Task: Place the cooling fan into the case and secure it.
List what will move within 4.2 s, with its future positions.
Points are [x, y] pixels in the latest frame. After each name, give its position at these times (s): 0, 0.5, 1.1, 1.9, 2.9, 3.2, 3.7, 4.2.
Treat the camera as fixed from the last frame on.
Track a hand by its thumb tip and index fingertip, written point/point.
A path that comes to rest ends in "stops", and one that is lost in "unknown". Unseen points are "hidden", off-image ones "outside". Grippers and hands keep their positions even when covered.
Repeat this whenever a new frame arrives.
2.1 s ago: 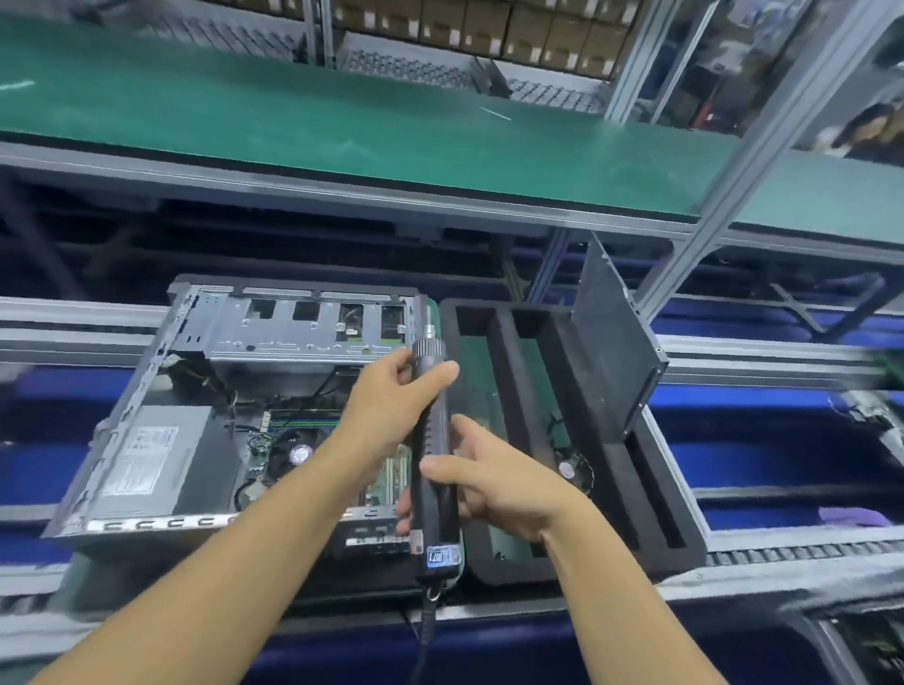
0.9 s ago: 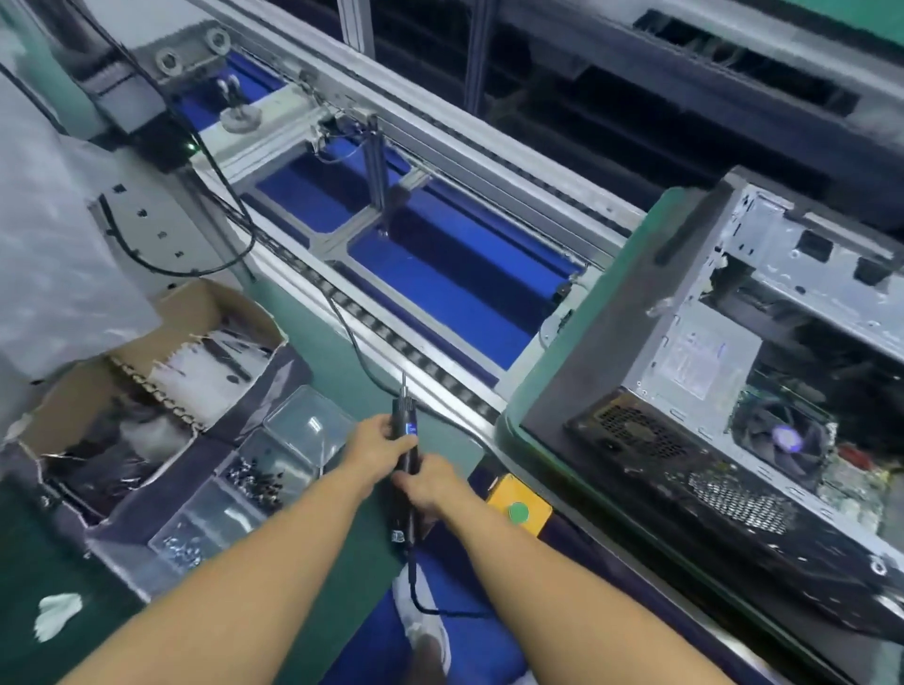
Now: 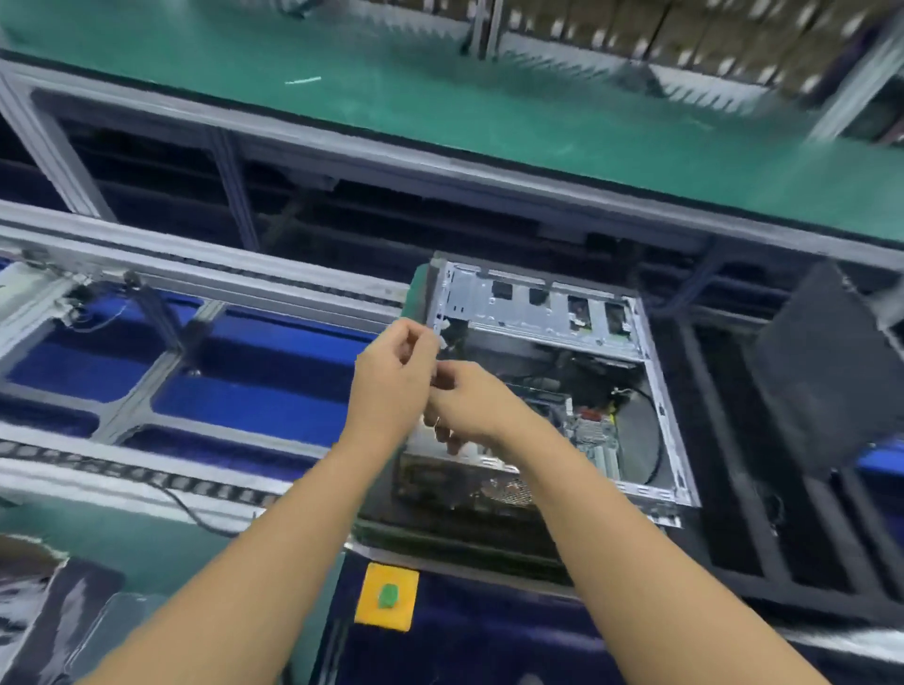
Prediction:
black square cooling fan: hidden hidden [760, 485] [823, 430] [639, 371] [568, 428] [546, 434] [527, 440]
left hand: [429, 339]/[436, 355] [756, 391]/[764, 396] [770, 458]/[756, 447] [804, 416]/[776, 405] [552, 330]/[561, 331] [520, 363]/[532, 366] [507, 404]/[517, 417] [532, 350]/[536, 309]
right hand: [426, 395]/[424, 405] [750, 409]/[744, 415] [759, 509]/[751, 465] [814, 456]/[843, 405] [627, 396]/[636, 363] [581, 433]/[580, 395] [555, 452]/[537, 450] [569, 443]/[564, 442]

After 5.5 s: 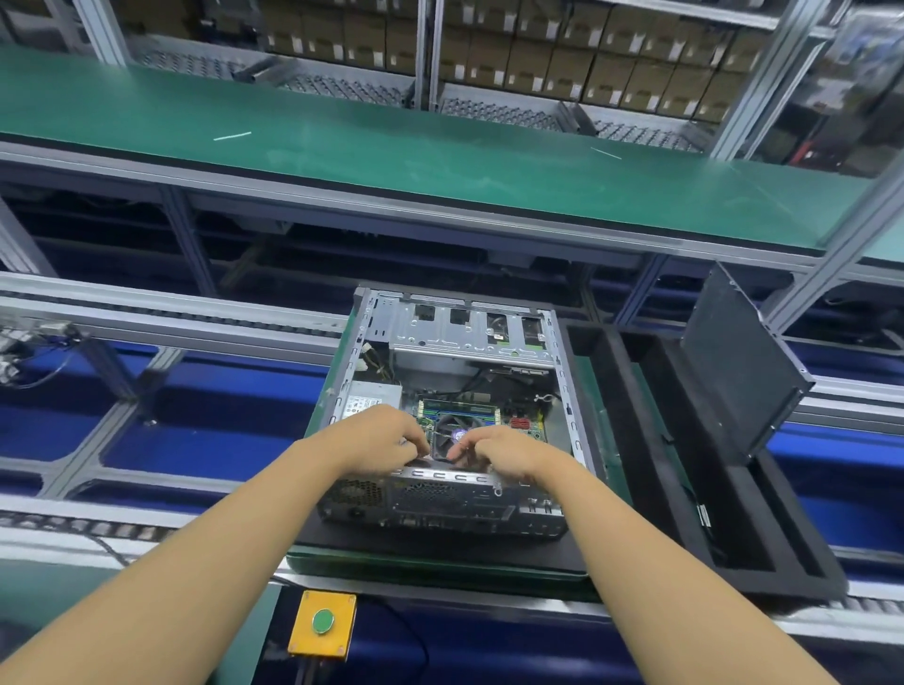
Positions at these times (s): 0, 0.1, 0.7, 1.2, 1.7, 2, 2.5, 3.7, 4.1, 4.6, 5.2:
black electric screwdriver: hidden hidden hidden [155, 681] [171, 675] [180, 664] [178, 540] [789, 512] [739, 511] [729, 515] [739, 481]
left hand: [412, 442]/[430, 455] [411, 435]/[429, 450] [398, 426]/[423, 428] [222, 475]/[240, 485] [107, 659]/[127, 634] [114, 674]/[118, 662] [158, 500]/[204, 494] [626, 477]/[630, 483] [610, 498]/[606, 494] [601, 499]/[604, 495] [653, 429]/[652, 428]
right hand: [485, 454]/[453, 465] [486, 452]/[458, 463] [468, 428]/[448, 438] [245, 488]/[231, 499] [153, 670]/[213, 613] outside/[219, 600] [188, 583]/[192, 517] [744, 524]/[734, 483] [705, 516]/[698, 482] [696, 520]/[687, 492] [706, 490]/[692, 450]

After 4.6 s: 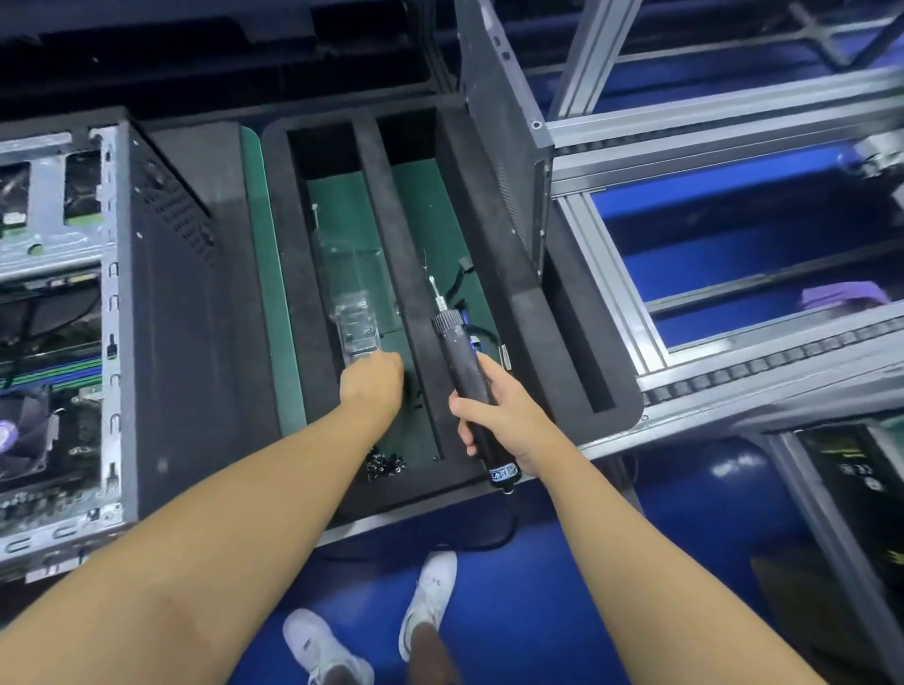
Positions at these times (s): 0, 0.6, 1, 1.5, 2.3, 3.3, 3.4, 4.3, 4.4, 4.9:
black electric screwdriver: [473, 395] [450, 365] [211, 380] outside outside outside outside outside outside outside
small screw: hidden hidden [113, 160] outside outside hidden hidden hidden hidden hidden
left hand: [367, 388]/[378, 377] [375, 290]/[379, 286] [106, 169]/[101, 157] outside outside outside outside/[17, 403] outside outside outside
right hand: [448, 403]/[443, 363] [424, 381]/[425, 310] [259, 395]/[224, 241] outside outside outside outside outside outside outside

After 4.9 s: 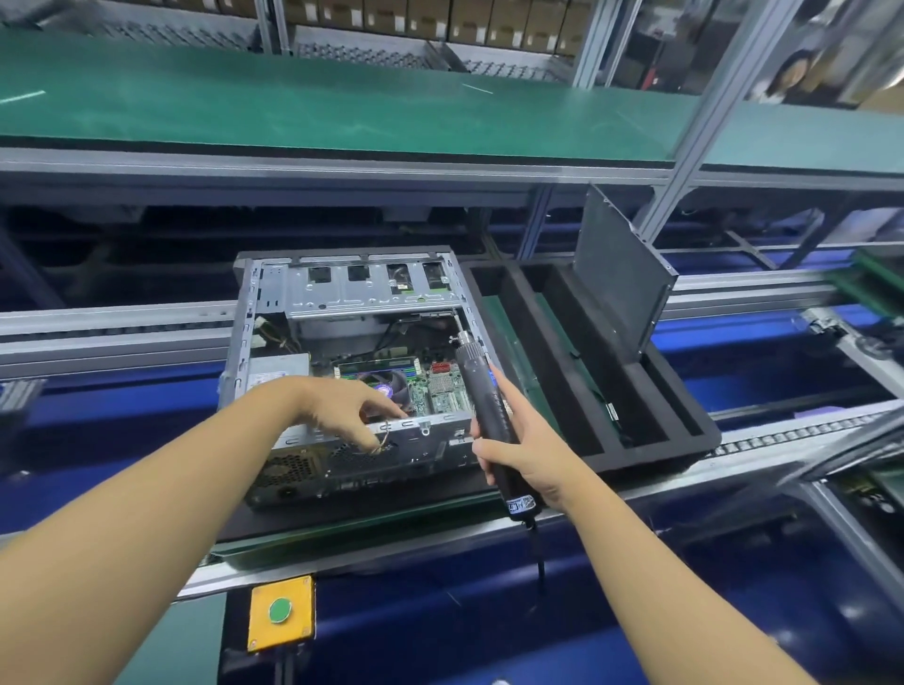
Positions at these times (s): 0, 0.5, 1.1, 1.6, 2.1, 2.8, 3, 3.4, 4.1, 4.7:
black electric screwdriver: [494, 424] [488, 442] [505, 458] [502, 458] [502, 452] [498, 447] [503, 451] [518, 473] [513, 508] [502, 519]
left hand: [377, 445]/[412, 419] [409, 436]/[394, 416] [396, 434]/[417, 403] [371, 384]/[392, 403] [391, 414]/[400, 390] [396, 416]/[401, 412] [400, 416]/[403, 412] [394, 442]/[398, 420] [389, 436]/[397, 416] [398, 435]/[395, 416]
right hand: [468, 448]/[482, 366] [462, 464]/[473, 379] [481, 481]/[491, 394] [478, 481]/[488, 395] [479, 475]/[491, 395] [472, 468]/[483, 388] [475, 473]/[487, 388] [490, 497]/[501, 406] [486, 533]/[499, 440] [471, 544]/[490, 449]

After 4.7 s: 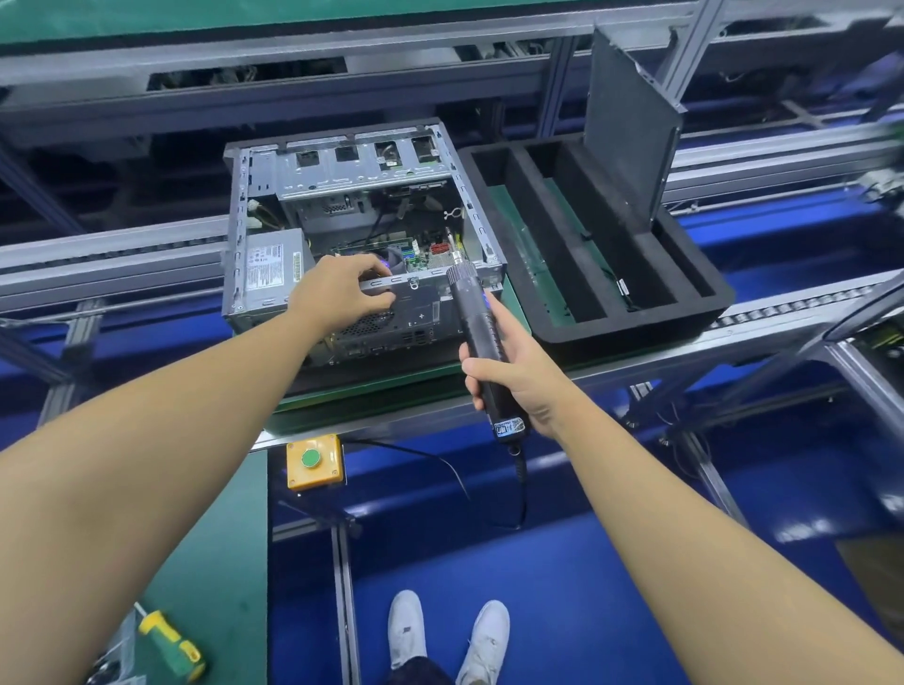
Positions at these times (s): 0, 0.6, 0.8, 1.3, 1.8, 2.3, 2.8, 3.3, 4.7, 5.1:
black electric screwdriver: [486, 350] [474, 364] [462, 384] [434, 409] [432, 405] [431, 403] [435, 405] [440, 410] [430, 405] [432, 402]
right hand: [456, 369]/[474, 293] [446, 384]/[461, 308] [435, 401]/[446, 326] [408, 424]/[430, 350] [407, 419]/[427, 345] [405, 417]/[425, 340] [411, 420]/[428, 343] [419, 428]/[432, 345] [407, 421]/[421, 343] [410, 419]/[424, 339]

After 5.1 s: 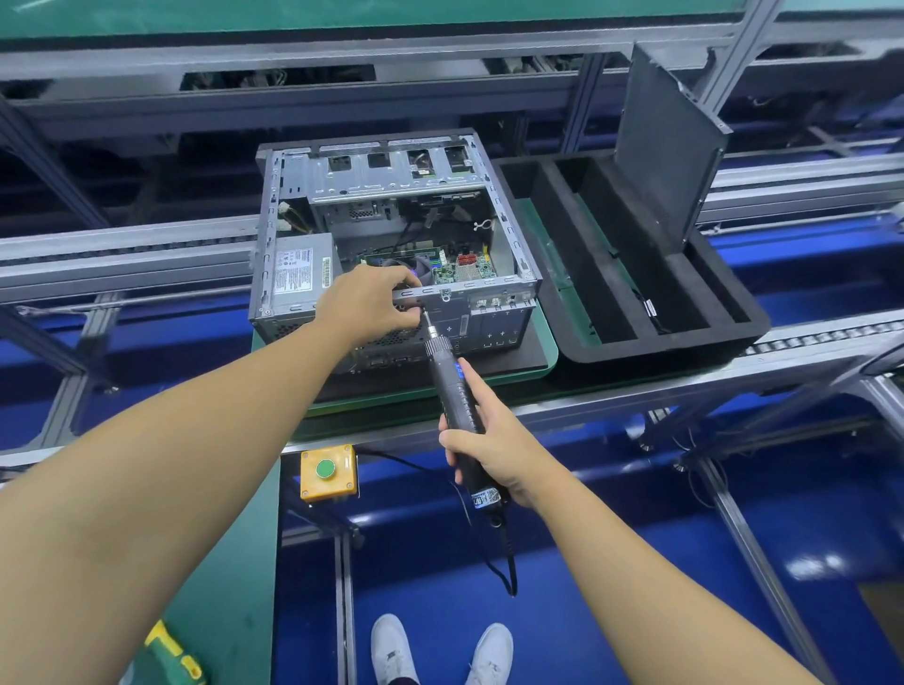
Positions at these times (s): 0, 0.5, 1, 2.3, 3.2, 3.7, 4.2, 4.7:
right hand: [437, 438]/[455, 354] [433, 433]/[453, 357] [432, 433]/[454, 357] [423, 427]/[449, 357] [421, 426]/[447, 357] [426, 425]/[450, 353] [422, 417]/[446, 352] [420, 428]/[448, 357]

